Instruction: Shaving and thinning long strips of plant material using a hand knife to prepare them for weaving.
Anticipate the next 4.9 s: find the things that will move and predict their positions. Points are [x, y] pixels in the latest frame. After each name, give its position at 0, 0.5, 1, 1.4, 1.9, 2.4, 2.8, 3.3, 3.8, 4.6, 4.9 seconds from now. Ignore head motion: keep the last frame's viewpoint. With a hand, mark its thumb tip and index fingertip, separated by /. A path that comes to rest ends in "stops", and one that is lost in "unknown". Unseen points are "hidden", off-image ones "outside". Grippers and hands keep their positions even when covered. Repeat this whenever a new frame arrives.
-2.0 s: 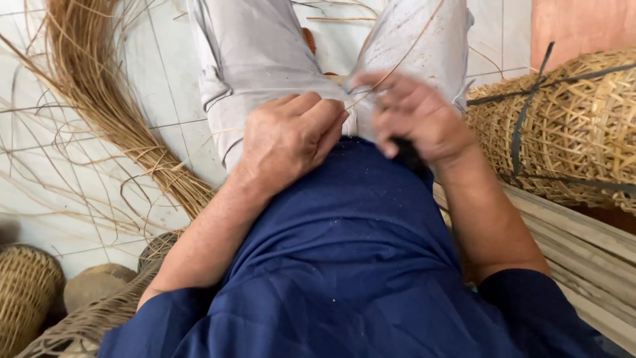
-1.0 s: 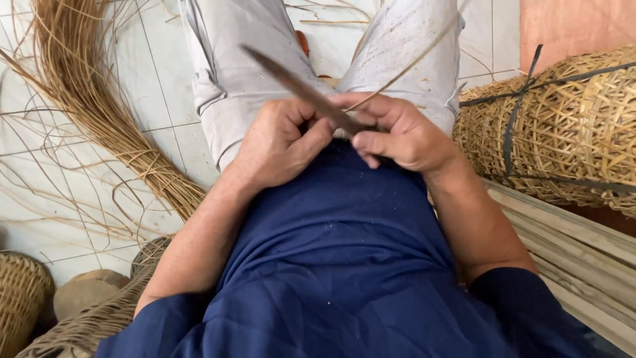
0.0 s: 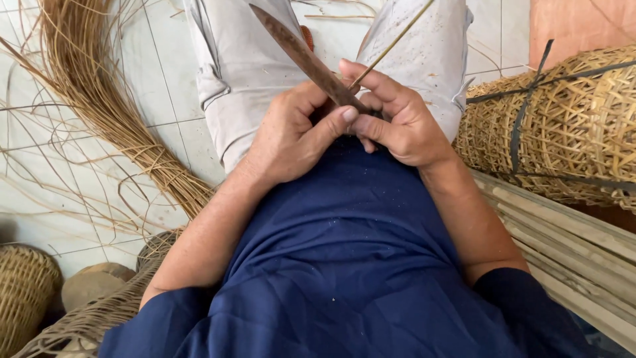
knife with black handle: [328, 82] [323, 71] [320, 82] [320, 80] [404, 75] [322, 88] [326, 97] [426, 68] [415, 78] [404, 85] [425, 60]
thin rattan strip: [370, 69] [366, 67] [367, 69] [369, 69] [379, 74] [378, 80] [380, 90] [381, 76] [383, 75] [384, 76] [381, 72]
left hand: [352, 109]/[357, 102] [344, 105]/[345, 113] [346, 114]/[357, 94] [347, 114]/[357, 79] [339, 109]/[346, 107] [342, 109]/[360, 106] [335, 113]/[341, 114] [343, 112]/[352, 117] [340, 115]/[348, 112] [340, 111]/[346, 114] [334, 111]/[333, 120]
right hand: [352, 119]/[344, 64] [346, 115]/[343, 62] [345, 123]/[343, 56] [344, 122]/[340, 55] [405, 88]/[384, 42] [351, 129]/[335, 83] [352, 135]/[335, 83] [422, 78]/[407, 23] [406, 86]/[389, 39] [396, 92]/[379, 95] [426, 70]/[405, 30]

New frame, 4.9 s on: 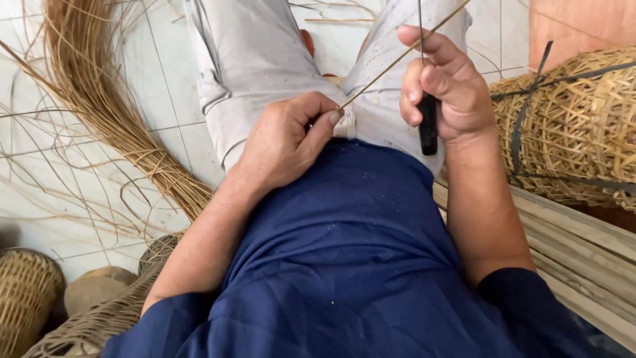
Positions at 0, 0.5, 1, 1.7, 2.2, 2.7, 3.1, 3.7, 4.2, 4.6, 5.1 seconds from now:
knife with black handle: [423, 64] [374, 107] [386, 97] [339, 103] [339, 90] [327, 90] [323, 79] [320, 77] [325, 94] [368, 109] [391, 90]
thin rattan strip: [380, 77] [379, 80] [376, 80] [379, 89] [372, 74] [369, 77] [365, 76] [364, 74] [368, 86] [369, 82] [380, 71]
left hand: [334, 115]/[333, 124] [343, 116]/[338, 128] [337, 116]/[338, 125] [341, 116]/[340, 126] [338, 114]/[343, 123] [345, 120]/[356, 105] [344, 108]/[354, 107] [341, 105]/[349, 105] [335, 109]/[348, 112] [340, 111]/[348, 111] [340, 105]/[351, 114]
right hand: [425, 74]/[403, 34] [376, 116]/[364, 105] [392, 107]/[379, 60] [363, 136]/[343, 96] [360, 125]/[346, 70] [351, 125]/[340, 72] [343, 119]/[337, 70] [342, 117]/[339, 61] [356, 132]/[331, 83] [376, 117]/[358, 73] [391, 89]/[377, 42]

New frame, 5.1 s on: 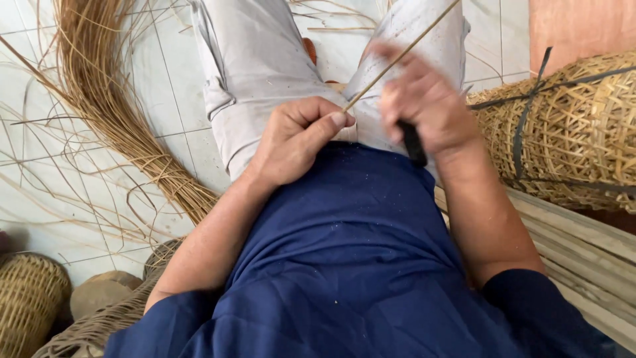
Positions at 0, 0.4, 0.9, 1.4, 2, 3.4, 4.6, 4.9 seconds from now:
knife with black handle: [391, 95] [352, 119] [405, 84] [430, 69] [381, 102] [346, 111] [457, 87] [352, 104]
thin rattan strip: [380, 77] [376, 89] [372, 83] [369, 84] [370, 84] [379, 113] [370, 101] [373, 104]
left hand: [342, 109]/[352, 119] [340, 116]/[348, 124] [338, 119]/[348, 125] [323, 114]/[328, 121] [340, 115]/[340, 126] [354, 131]/[357, 136] [345, 124]/[337, 133] [342, 129]/[340, 134]
right hand: [391, 94]/[377, 49] [359, 134]/[337, 92] [389, 93]/[378, 55] [435, 74]/[412, 35] [376, 104]/[357, 64] [372, 151]/[354, 108] [452, 101]/[437, 31] [373, 143]/[359, 91]

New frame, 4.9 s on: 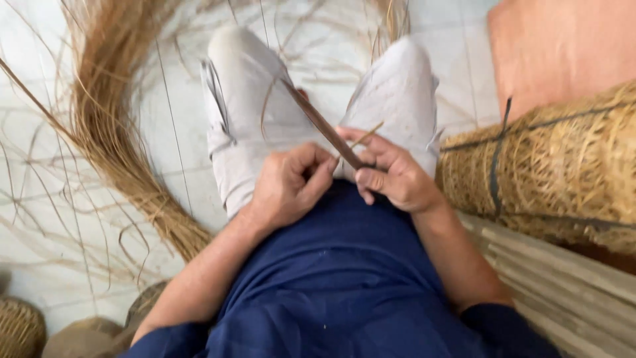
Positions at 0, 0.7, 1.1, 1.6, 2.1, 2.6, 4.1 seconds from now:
knife with black handle: [338, 142] [335, 220] [334, 145] [459, 130] [409, 95] [384, 98] [353, 126]
thin rattan strip: [356, 142] [344, 211] [354, 134] [376, 147] [385, 80] [351, 87] [308, 93]
left hand: [329, 163]/[328, 168] [329, 224]/[330, 231] [330, 149]/[329, 171] [343, 170]/[347, 175] [349, 107]/[350, 121] [334, 98]/[350, 106] [287, 125]/[313, 108]
right hand: [357, 175]/[344, 131] [347, 246]/[331, 207] [359, 190]/[355, 124] [451, 170]/[452, 63] [417, 142]/[403, 28] [399, 150]/[367, 57] [354, 175]/[334, 139]

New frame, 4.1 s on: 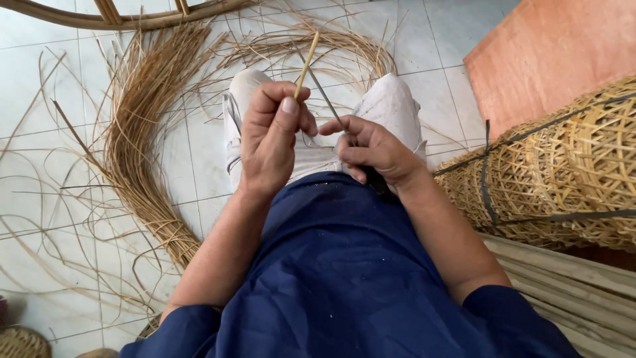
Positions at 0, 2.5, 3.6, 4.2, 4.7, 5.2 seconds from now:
knife with black handle: [338, 119] [410, 130] [335, 137] [333, 129] [327, 132] [328, 126]
thin rattan strip: [301, 80] [369, 113] [374, 133] [361, 123] [356, 131] [356, 126]
left hand: [288, 100]/[305, 91] [176, 121]/[144, 56] [346, 151]/[355, 155] [345, 149]/[352, 149] [343, 154]/[357, 137] [344, 149]/[349, 152]
right hand: [340, 156]/[325, 130] [401, 108]/[410, 102] [354, 166]/[343, 130] [348, 158]/[341, 116] [344, 160]/[341, 114] [341, 156]/[334, 125]

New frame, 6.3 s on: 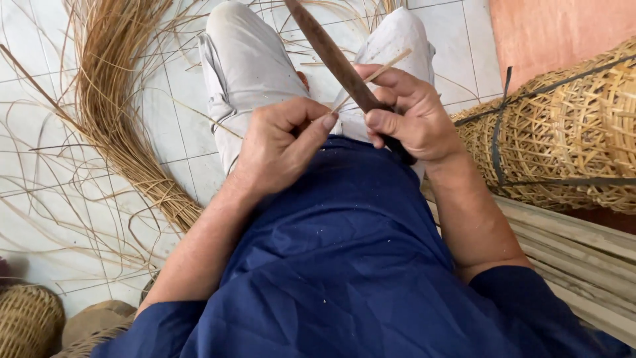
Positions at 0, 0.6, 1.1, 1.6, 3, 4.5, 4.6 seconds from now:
knife with black handle: [350, 80] [344, 86] [327, 87] [317, 92] [308, 107] [304, 113] [304, 114]
thin rattan strip: [344, 101] [340, 112] [357, 99] [350, 101] [338, 111] [331, 113] [331, 114]
left hand: [329, 117]/[334, 124] [322, 123]/[327, 129] [347, 119]/[359, 114] [342, 123]/[353, 127] [334, 137]/[348, 119] [330, 141]/[340, 123] [329, 141]/[340, 125]
right hand: [361, 123]/[354, 74] [363, 122]/[358, 63] [347, 126]/[339, 75] [339, 131]/[338, 77] [332, 141]/[345, 69] [329, 145]/[333, 81] [328, 145]/[333, 81]

